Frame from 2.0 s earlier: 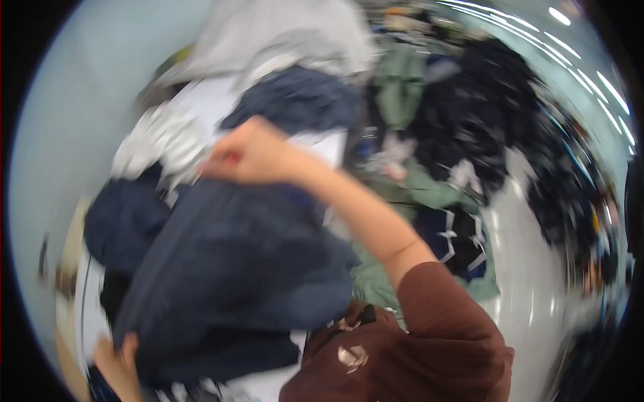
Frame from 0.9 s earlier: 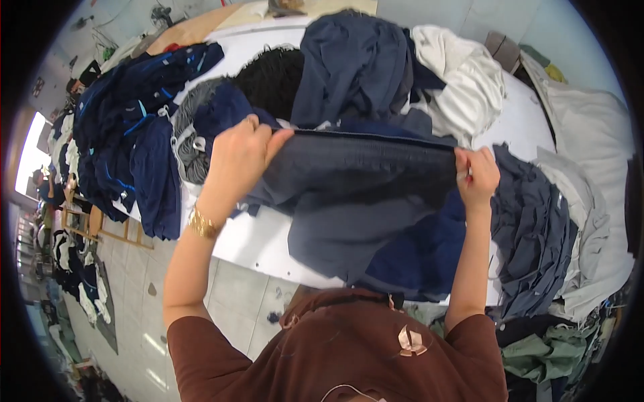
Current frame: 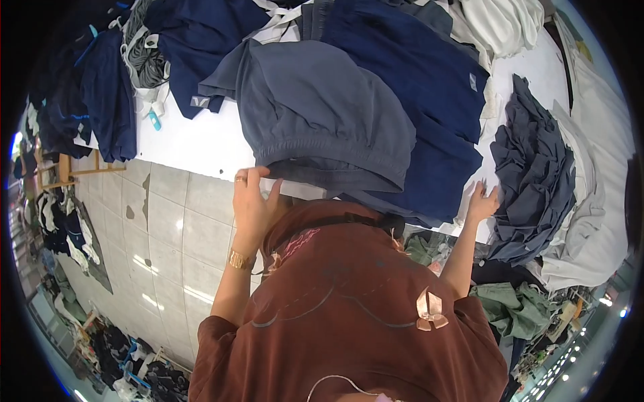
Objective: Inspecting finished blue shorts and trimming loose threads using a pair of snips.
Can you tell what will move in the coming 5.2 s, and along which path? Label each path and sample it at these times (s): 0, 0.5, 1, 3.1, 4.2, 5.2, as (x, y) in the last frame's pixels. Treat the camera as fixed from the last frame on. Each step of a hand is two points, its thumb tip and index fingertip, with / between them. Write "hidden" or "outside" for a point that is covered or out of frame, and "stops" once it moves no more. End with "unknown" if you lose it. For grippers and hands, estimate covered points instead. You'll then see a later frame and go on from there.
slate blue shorts: (324, 116) (320, 113) outside (579, 146) (395, 103) (389, 85)
left hand: (276, 184)/(265, 168) (239, 145)/(245, 122) unknown
right hand: (479, 182)/(489, 187) (409, 156)/(408, 130) unknown

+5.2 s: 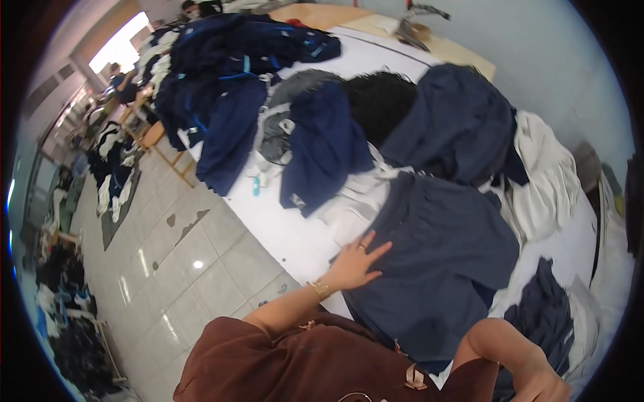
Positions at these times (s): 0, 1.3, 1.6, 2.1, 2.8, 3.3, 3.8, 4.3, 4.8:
left hand: (379, 271)/(389, 243) (383, 268)/(394, 240) (383, 269)/(394, 241) (379, 269)/(388, 239) (381, 269)/(394, 240) (382, 270)/(394, 241) (383, 271)/(395, 242) (382, 270)/(393, 241) (361, 354)/(364, 349)

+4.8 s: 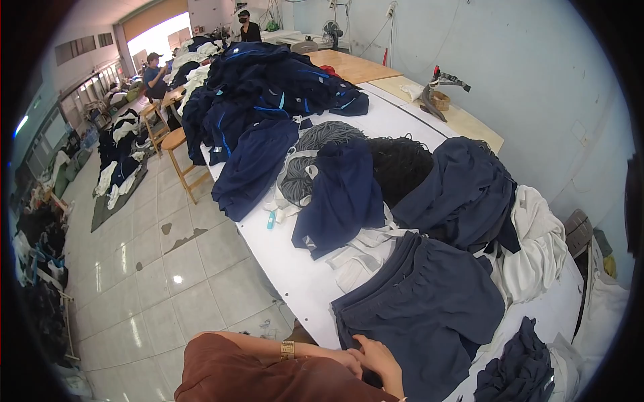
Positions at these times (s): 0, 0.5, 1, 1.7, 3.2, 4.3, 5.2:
slate blue shorts with drawstring: hidden hidden hidden hidden outside outside (508, 393)
left hand: (352, 388)/(354, 384) (349, 379)/(350, 379) (353, 380)/(350, 377) (356, 379)/(348, 379) (313, 359)/(309, 359) (400, 389)/(399, 390) (430, 386)/(425, 388)
right hand: (350, 351)/(356, 336) (355, 354)/(357, 335) (350, 350)/(358, 336) (350, 350)/(358, 335) (323, 337)/(335, 336) outside outside

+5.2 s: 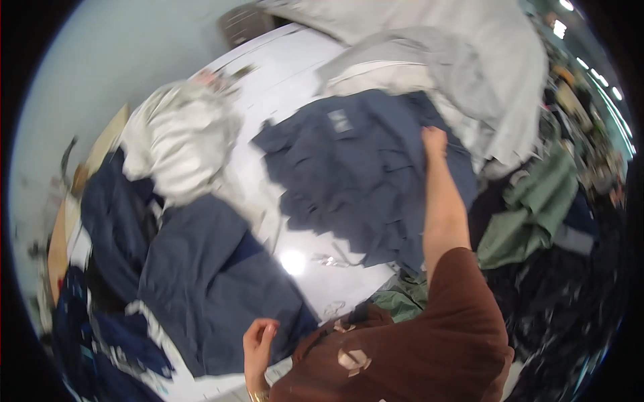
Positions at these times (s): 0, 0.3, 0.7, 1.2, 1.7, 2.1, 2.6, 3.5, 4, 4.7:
slate blue shorts with drawstring: (367, 151) (419, 164) (401, 171) (375, 166) (148, 259) (203, 302) (201, 304) (202, 307) (202, 309) (210, 292)
left hand: (271, 324)/(276, 325) (258, 264)/(263, 260) (287, 147)/(282, 148) (182, 170)/(183, 191) (114, 334)/(108, 335) (237, 348)/(236, 340) (241, 347)/(220, 338) (239, 341)/(203, 331) (239, 338)/(201, 329) (227, 312)/(227, 308)
right hand: (424, 128)/(426, 130) (338, 130)/(339, 130) (327, 220)/(329, 220) (292, 159)/(263, 125) (214, 162)/(188, 152) (257, 273)/(245, 272) (270, 281)/(261, 280) (267, 334)/(262, 333) (276, 265)/(281, 269) (244, 286)/(237, 274)

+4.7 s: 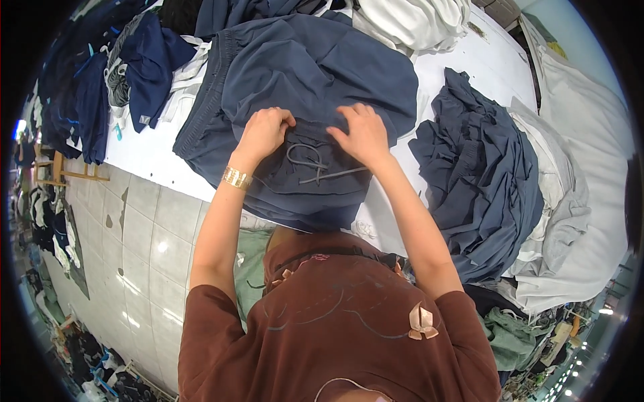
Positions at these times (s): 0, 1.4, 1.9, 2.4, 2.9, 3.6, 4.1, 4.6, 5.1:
slate blue shorts with drawstring: (317, 95) (325, 93) (324, 89) (323, 91) (324, 97) (329, 91) (329, 86) (333, 99) (333, 100)
left hand: (285, 126)/(289, 124) (311, 111)/(306, 104) (312, 113)/(305, 111) (311, 82)/(302, 95) (289, 98)/(268, 107) (338, 108)/(340, 120) (332, 99)/(335, 93) (311, 170)/(307, 158) (286, 146)/(283, 138)
right hand: (333, 127)/(341, 113) (351, 100)/(340, 110) (351, 101)/(339, 111) (356, 90)/(346, 94) (377, 119)/(368, 113) (376, 132)/(359, 117) (374, 127)/(360, 106) (415, 167)/(410, 124) (416, 174)/(418, 134)

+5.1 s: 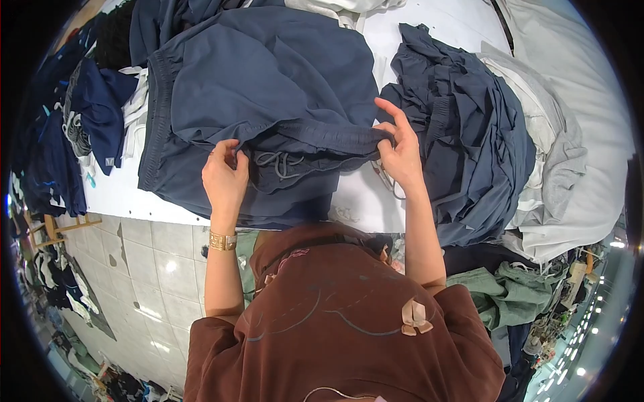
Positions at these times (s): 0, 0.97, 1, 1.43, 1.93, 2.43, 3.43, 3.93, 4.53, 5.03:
slate blue shorts with drawstring: (274, 90) (272, 87) (274, 86) (272, 80) (266, 119) (269, 120) outside (224, 109) (204, 98) (210, 119)
left hand: (241, 151)/(236, 144) (313, 140)/(311, 121) (318, 140)/(316, 118) (182, 155)/(180, 125) (206, 205)/(205, 183) (207, 208)/(202, 183) (367, 169)/(338, 128) (198, 168)/(203, 168) (200, 157)/(181, 140) (196, 167)/(179, 152)
right hand: (384, 146)/(376, 103) (378, 145)/(372, 101) (378, 145)/(371, 101) (397, 139)/(391, 105) (361, 175)/(350, 150) (355, 179)/(363, 147) unknown

